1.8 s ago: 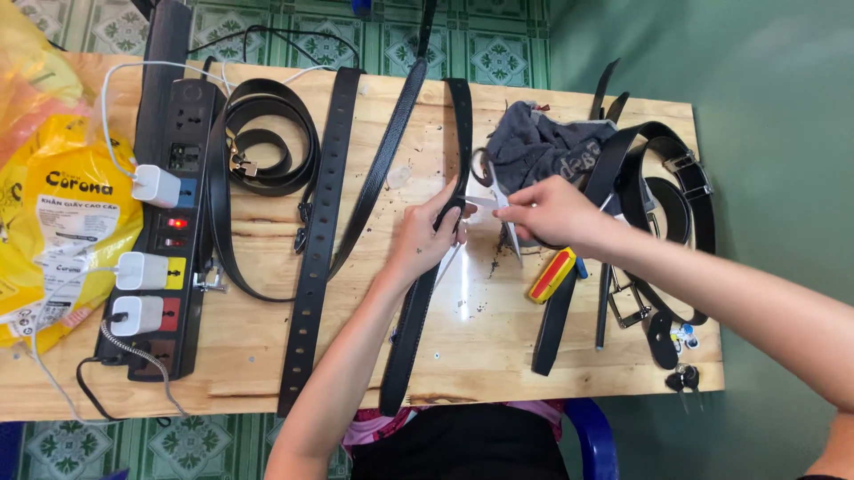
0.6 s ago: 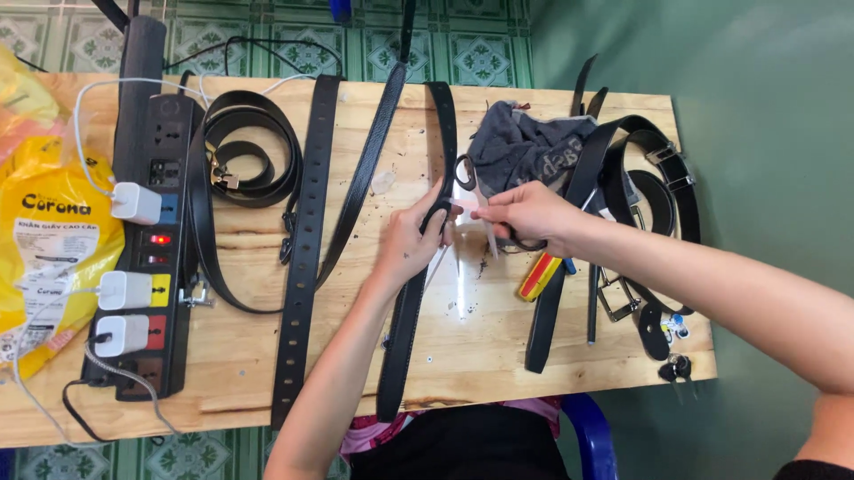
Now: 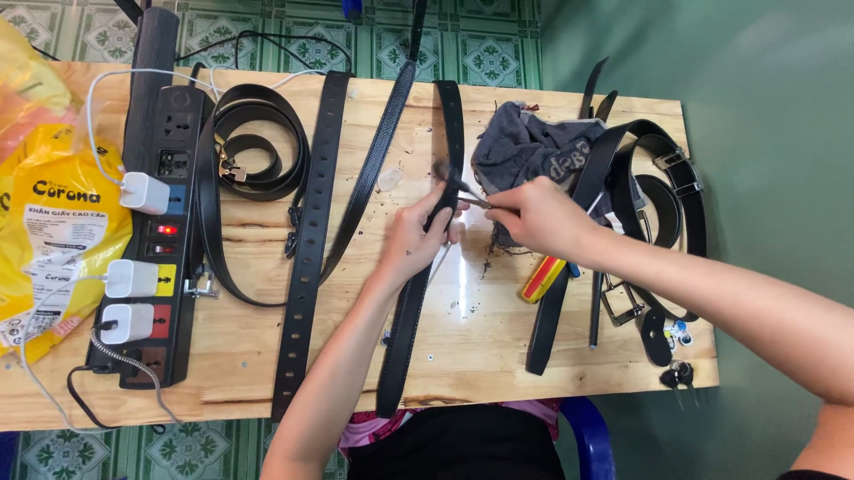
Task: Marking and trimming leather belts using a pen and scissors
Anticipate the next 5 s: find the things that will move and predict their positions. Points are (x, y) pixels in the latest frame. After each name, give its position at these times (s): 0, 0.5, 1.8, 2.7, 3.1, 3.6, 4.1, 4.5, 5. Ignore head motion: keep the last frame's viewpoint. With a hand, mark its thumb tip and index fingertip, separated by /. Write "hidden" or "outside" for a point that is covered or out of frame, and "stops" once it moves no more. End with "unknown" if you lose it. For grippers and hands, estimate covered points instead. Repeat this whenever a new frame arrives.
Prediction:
left hand: (446, 209)/(453, 174) (446, 210)/(454, 173) (443, 215)/(451, 173) (445, 215)/(452, 171) (434, 205)/(447, 173) (385, 193)/(451, 172) (441, 208)/(451, 170) (428, 198)/(446, 169) (437, 198)/(450, 167)
right hand: (492, 215)/(485, 212) (524, 238)/(499, 185) (517, 232)/(511, 232) (510, 208)/(528, 182) (529, 197)/(520, 188) (520, 209)/(521, 208) (515, 245)/(502, 192) (514, 235)/(506, 225) (502, 183)/(499, 181)

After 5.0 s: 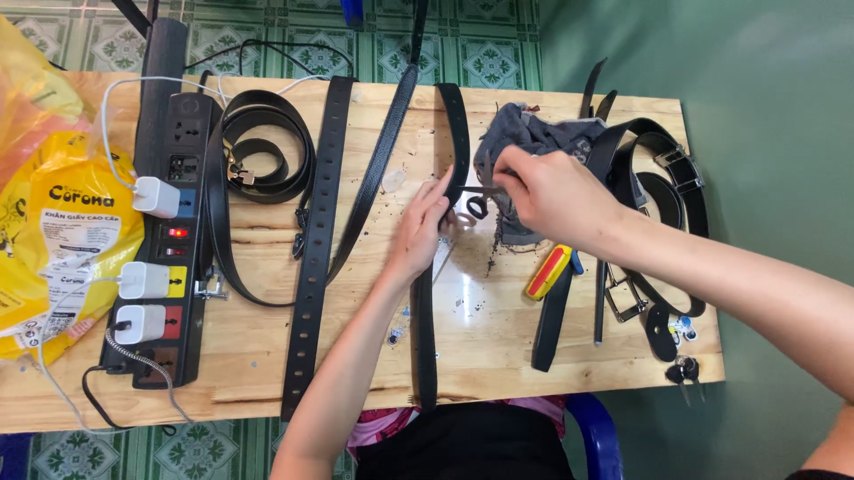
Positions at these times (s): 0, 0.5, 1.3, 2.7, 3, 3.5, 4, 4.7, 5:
black-handled scissors: (490, 192) (497, 187) (485, 199) (497, 184) (496, 191) (500, 190) (496, 187) (509, 185) (509, 188)
left hand: (440, 196)/(452, 165) (438, 199)/(450, 164) (420, 185)/(458, 170) (451, 223)/(457, 169) (445, 210)/(452, 168) (439, 189)/(462, 170) (454, 222)/(456, 168) (451, 217)/(465, 174) (442, 193)/(463, 170)
right hand: (503, 179)/(501, 178) (535, 160)/(524, 171) (522, 205)/(522, 205) (524, 158)/(516, 158) (529, 206)/(528, 187) (524, 198)/(527, 216) (526, 203)/(518, 191) (546, 159)/(540, 160) (539, 191)/(541, 180)

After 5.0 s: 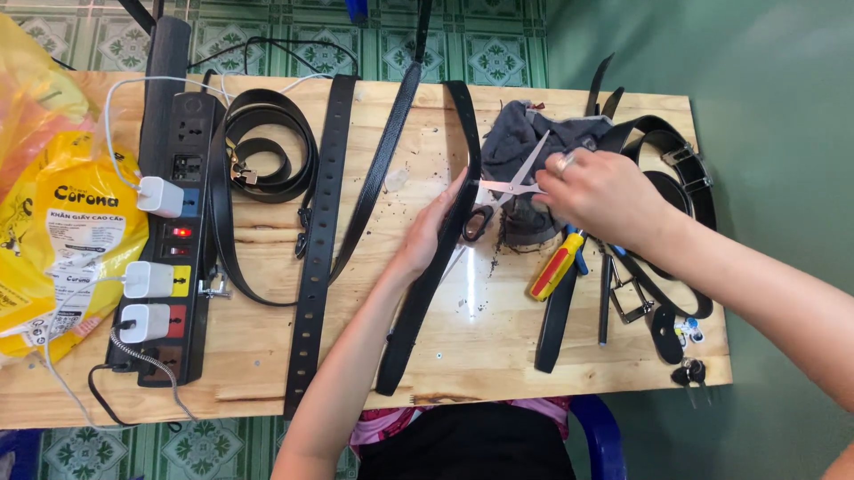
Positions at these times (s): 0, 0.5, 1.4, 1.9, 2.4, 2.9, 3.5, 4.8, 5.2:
black-handled scissors: (514, 188) (518, 195) (533, 203) (529, 220) (585, 232) (546, 170) stops
black leather belt strap: (456, 219) (463, 222) (474, 226) (474, 228) (463, 221) (458, 221) (489, 225) (500, 226) (480, 221)
left hand: (446, 193)/(467, 169) (460, 207)/(464, 171) (470, 213)/(484, 182) (469, 213)/(487, 188) (458, 205)/(474, 182) (455, 213)/(464, 191) (491, 230)/(491, 214) (500, 238)/(502, 223) (484, 222)/(481, 213)
right hand: (544, 191)/(546, 179) (546, 194)/(534, 208) (563, 226)/(555, 218) (594, 233)/(559, 222) (611, 260)/(609, 244) (566, 180)/(561, 171) (533, 217)/(526, 219) (514, 223)/(515, 227) (522, 215)/(523, 219)

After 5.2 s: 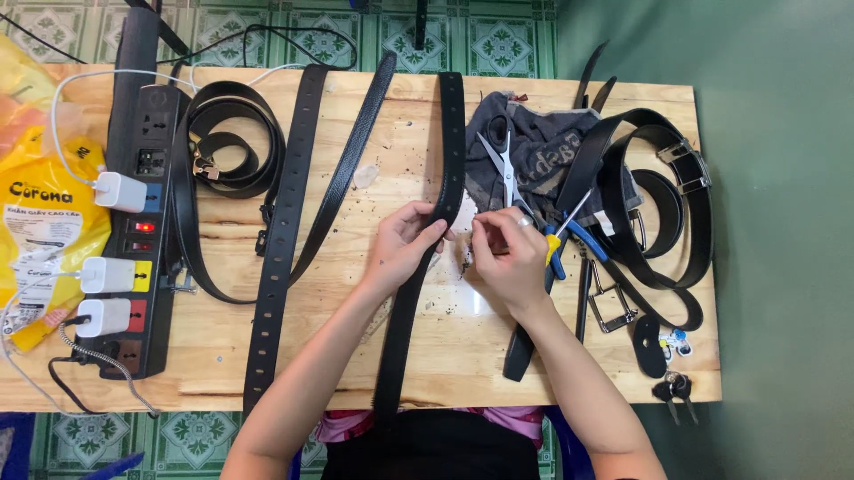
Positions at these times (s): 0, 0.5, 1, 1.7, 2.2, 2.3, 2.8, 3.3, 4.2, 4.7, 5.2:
black-handled scissors: (506, 168) (506, 168) (506, 168) (506, 168) (506, 168) (506, 168) (506, 168) (506, 168) (510, 181) (478, 203) (472, 208)
black leather belt strap: (442, 221) (441, 223) (438, 222) (439, 223) (436, 223) (438, 223) (446, 226) (449, 229) (419, 224) (394, 220) (393, 223)
left hand: (445, 223)/(444, 213) (443, 223)/(425, 216) (431, 208)/(412, 223) (433, 209)/(430, 190) (432, 222)/(433, 204) (435, 221)/(438, 200) (450, 235)/(451, 216) (452, 236)/(451, 230) (428, 209)/(432, 201) (408, 194)/(409, 185) (412, 195)/(413, 184)
right hand: (477, 219)/(477, 222) (473, 220)/(474, 223) (463, 230)/(460, 222) (452, 252)/(439, 204) (458, 236)/(459, 200) (464, 230)/(471, 200) (464, 227)/(464, 215) (455, 234)/(461, 225) (503, 212)/(520, 198) (491, 218)/(491, 212) (484, 217)/(483, 216)

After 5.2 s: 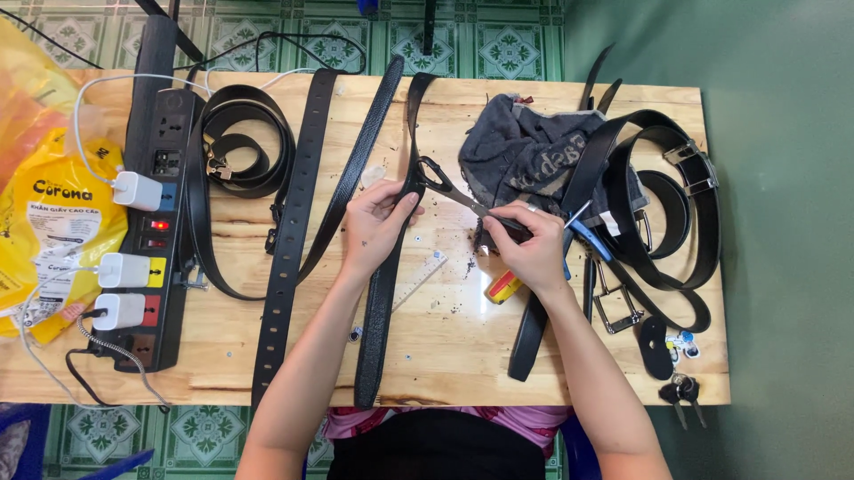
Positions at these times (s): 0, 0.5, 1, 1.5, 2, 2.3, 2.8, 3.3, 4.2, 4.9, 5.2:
black-handled scissors: (476, 207) (473, 210) (474, 209) (470, 214) (474, 215) (470, 215) (449, 211) (436, 210) (451, 191) (449, 188) (450, 180)
left hand: (417, 194)/(418, 183) (418, 194)/(419, 183) (418, 197)/(417, 183) (419, 201)/(421, 182) (427, 204)/(425, 177) (424, 204)/(427, 186) (408, 202)/(411, 178) (403, 203)/(408, 177) (411, 193)/(418, 165) (410, 208)/(410, 163) (410, 212)/(412, 166)
right hand: (488, 216)/(487, 215) (486, 217)/(484, 218) (486, 216)/(486, 215) (485, 221)/(483, 221) (483, 221)/(486, 222) (481, 220)/(482, 221) (465, 236)/(474, 203) (460, 221)/(458, 213) (491, 204)/(488, 171) (479, 186)/(479, 219) (492, 208)/(482, 187)

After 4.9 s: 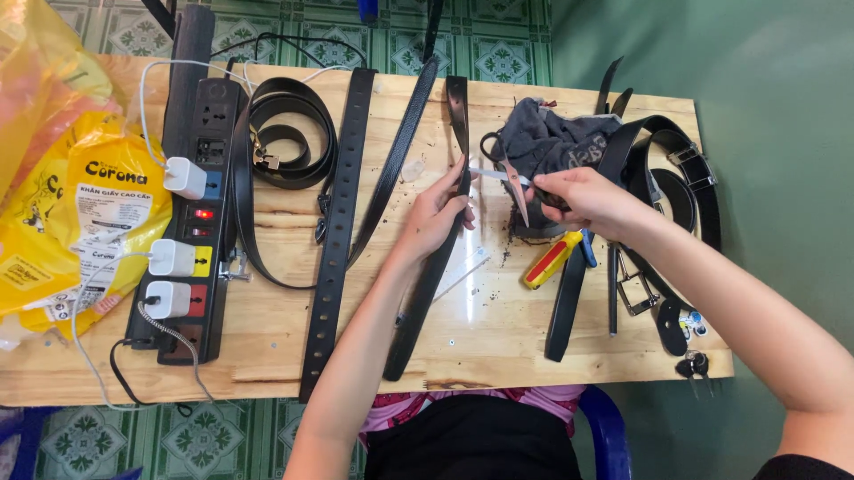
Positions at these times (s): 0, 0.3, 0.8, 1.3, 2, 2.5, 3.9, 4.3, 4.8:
black-handled scissors: (514, 177) (514, 171) (509, 174) (513, 170) (514, 165) (516, 169) (518, 168) (518, 174) (548, 181)
right hand: (536, 177)/(537, 207) (549, 196)/(538, 178) (532, 177)/(525, 170) (551, 168)/(548, 157) (547, 196)/(542, 172) (553, 148)/(547, 151) (558, 151)/(550, 146) (549, 181)/(549, 167) (568, 179)/(559, 201)

